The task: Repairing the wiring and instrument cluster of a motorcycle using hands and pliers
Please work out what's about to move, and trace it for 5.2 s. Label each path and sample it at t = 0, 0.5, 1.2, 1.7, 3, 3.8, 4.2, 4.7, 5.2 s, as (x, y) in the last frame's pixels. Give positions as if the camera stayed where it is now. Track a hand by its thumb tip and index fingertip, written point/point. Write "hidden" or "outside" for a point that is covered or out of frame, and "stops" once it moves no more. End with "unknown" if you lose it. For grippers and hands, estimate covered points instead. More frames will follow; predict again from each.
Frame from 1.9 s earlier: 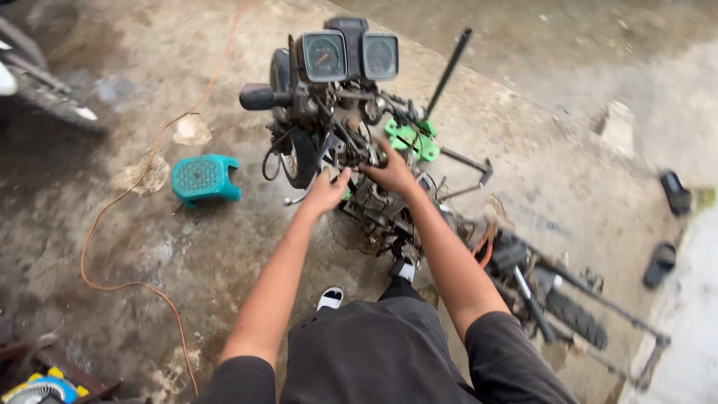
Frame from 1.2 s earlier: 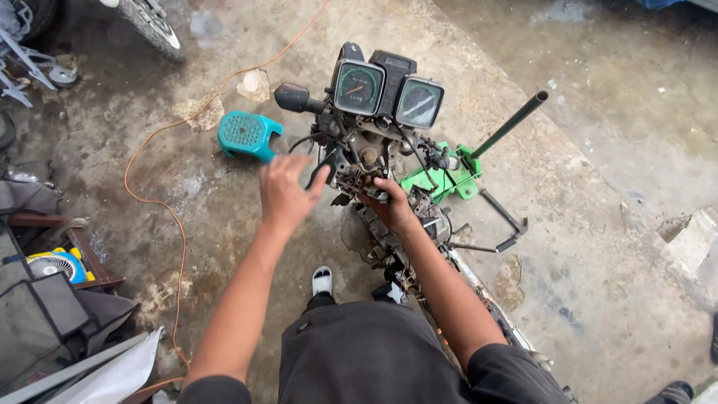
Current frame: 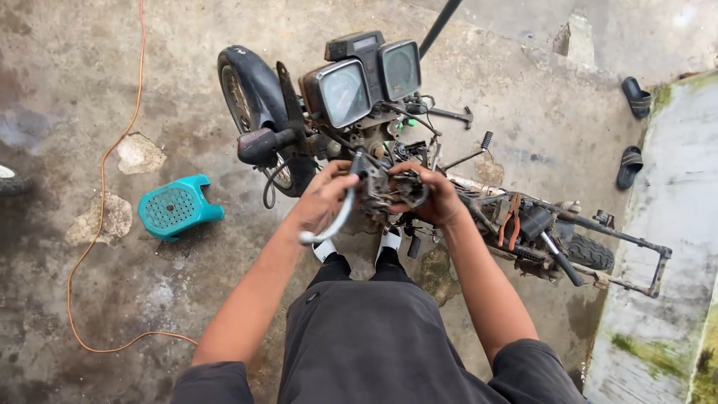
clutch lever and switch housing: (377, 186) (372, 186) (369, 183) (366, 190) (337, 183) (381, 180) (388, 193) (392, 180) (391, 215)
motorcycle front fork with instrument cluster: (370, 76) (370, 76) (370, 76) (370, 76) (370, 76) (370, 76) (370, 76) (363, 73) (341, 129)
black sleeved cable with plug: (268, 191) (268, 191) (268, 191) (268, 191) (268, 191) (268, 191) (268, 191) (268, 191) (311, 176)
left hand: (360, 178)/(362, 165) (356, 180)/(368, 179) (353, 180)/(358, 157) (345, 193)/(351, 167) (374, 208)/(294, 173) (379, 215)/(367, 179) (263, 96)/(256, 82) (303, 112)/(295, 106) (305, 190)/(298, 183)
right hand: (419, 172)/(387, 168) (412, 172)/(380, 170) (384, 164)/(370, 161) (382, 172)/(369, 172) (323, 178)/(315, 176) (427, 146)/(396, 162) (415, 183)/(380, 175) (409, 196)/(394, 174) (404, 230)/(391, 211)

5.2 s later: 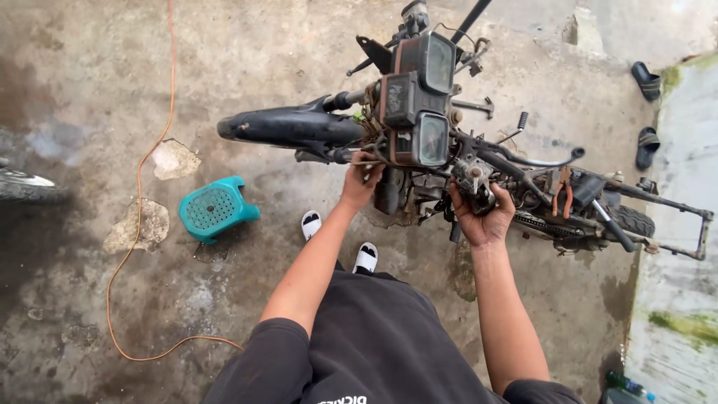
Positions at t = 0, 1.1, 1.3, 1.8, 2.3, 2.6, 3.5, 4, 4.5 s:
clutch lever and switch housing: (473, 180) (465, 208) (458, 205) (458, 205) (458, 205) (458, 205) (458, 205) hidden hidden
motorcycle front fork with instrument cluster: (424, 101) (416, 139) stops
black sleeved cable with plug: (368, 163) (367, 177) (358, 163) (349, 159) (326, 158) (327, 209) (315, 220) (311, 203) (305, 195)
orange wiring connector: hidden hidden hidden (356, 139) (343, 132) (339, 139) stops
left hand: (379, 167)/(372, 161) (357, 168)/(365, 154) (356, 116)/(353, 125) (351, 128)/(353, 120) (322, 149)/(312, 148) (313, 162)/(308, 165) (331, 165)/(331, 151) (325, 170)/(342, 163) (348, 159)/(344, 164)
right hand: (495, 188)/(477, 174) (458, 212)/(447, 220) (427, 197)/(415, 207) (369, 160)/(355, 165) (378, 179)/(363, 181) (366, 197)/(348, 204) (342, 196)/(345, 199) (326, 155)/(337, 165) (296, 169)/(319, 158)

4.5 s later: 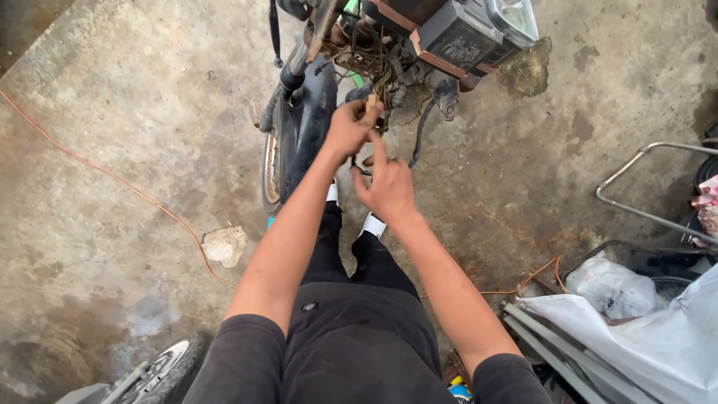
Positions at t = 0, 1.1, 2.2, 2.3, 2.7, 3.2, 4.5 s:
black sleeved cable with plug: (365, 172) (372, 144) (372, 169) (371, 173) (375, 165) (372, 171) (375, 172)
orange wiring connector: (372, 105) (369, 88) (372, 106) (373, 109) (376, 102) (393, 106) (395, 103)
left hand: (380, 104)/(376, 112) (372, 85)/(370, 98) (378, 131)/(375, 111) (371, 130)/(377, 118) (381, 106)/(371, 106) (392, 104)/(377, 109) (386, 93)/(389, 105)
right hand: (357, 170)/(367, 138) (429, 119)/(416, 131) (380, 126)/(377, 110) (381, 127)/(378, 106) (379, 132)/(369, 103) (379, 121)/(383, 119) (388, 103)/(381, 136)

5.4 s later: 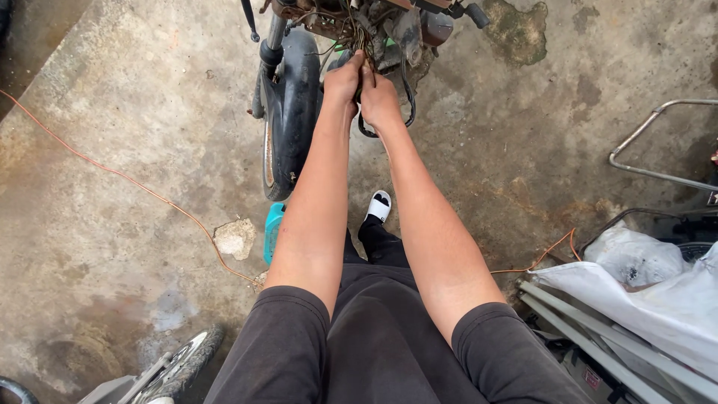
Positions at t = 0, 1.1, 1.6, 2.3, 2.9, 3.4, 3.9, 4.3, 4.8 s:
black sleeved cable with plug: (367, 132) (360, 130) (370, 135) (378, 129) (361, 128) (408, 119) (360, 128) stops
left hand: (362, 52)/(364, 65) (370, 31)/(357, 52) (382, 38)/(378, 52) (358, 70)/(360, 61) (371, 51)/(365, 65) (360, 59)/(375, 67) (352, 54)/(373, 68) (355, 60)/(371, 73) (360, 62)/(365, 74)
right hand: (366, 64)/(358, 81) (364, 58)/(365, 85) (381, 63)/(378, 88) (378, 61)/(371, 84) (358, 80)/(355, 90) (359, 83)/(360, 76) (357, 88)/(363, 74) (363, 80)/(358, 82) (363, 76)/(365, 83)

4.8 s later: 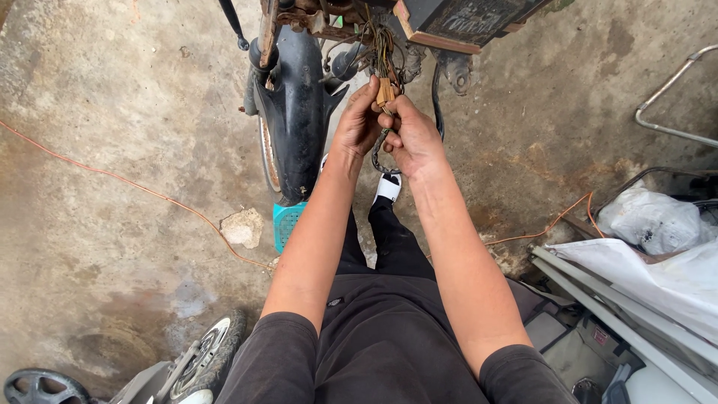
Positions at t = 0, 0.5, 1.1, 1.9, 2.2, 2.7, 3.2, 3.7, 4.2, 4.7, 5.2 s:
black sleeved cable with plug: (379, 166) (382, 164) (388, 164) (400, 169) (401, 174) (434, 152) (471, 191) (477, 236) (501, 240) (473, 240) (441, 238)
orange wiring connector: (385, 91) (384, 88) (388, 87) hidden hidden hidden hidden (360, 66) stops
left hand: (377, 77)/(384, 90) (371, 75)/(396, 85) (381, 78)/(393, 80) (398, 46)/(386, 77) (393, 57)/(330, 66) (394, 46)/(377, 54) unknown
right hand: (385, 102)/(388, 109) (378, 114)/(369, 118) (383, 100)/(379, 112) (400, 93)/(403, 123) (400, 95)/(404, 134) (391, 88)/(390, 128) (393, 134)/(384, 166) (458, 169)/(431, 179) (430, 231)/(408, 206) (530, 243)/(489, 250) (472, 186)/(467, 160)

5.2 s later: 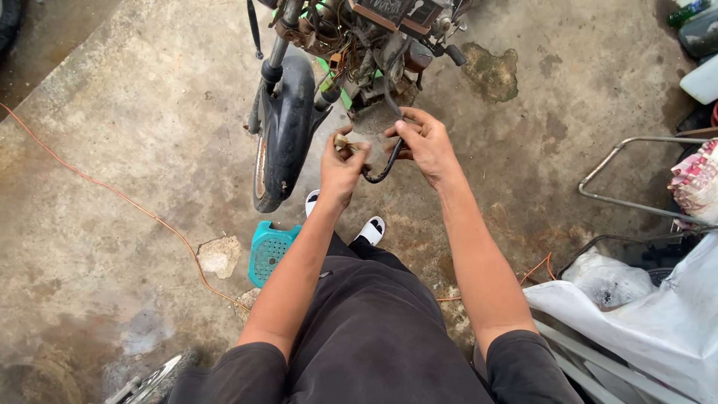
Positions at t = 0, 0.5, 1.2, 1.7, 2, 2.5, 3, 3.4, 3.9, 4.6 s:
clutch lever and switch housing: (444, 25) (444, 25) outside outside outside outside outside outside outside outside
black sleeved cable with plug: (379, 176) (331, 157) (368, 101) (445, 116) (452, 72) (407, 89) stops
left hand: (366, 144)/(347, 130) (309, 139)/(318, 140) (345, 94)/(338, 76) (426, 120)/(392, 105) (468, 63)/(429, 49) outside outside outside/(449, 4) outside outside
right hand: (397, 123)/(396, 111) (407, 70)/(413, 75) outside outside outside outside outside outside outside outside

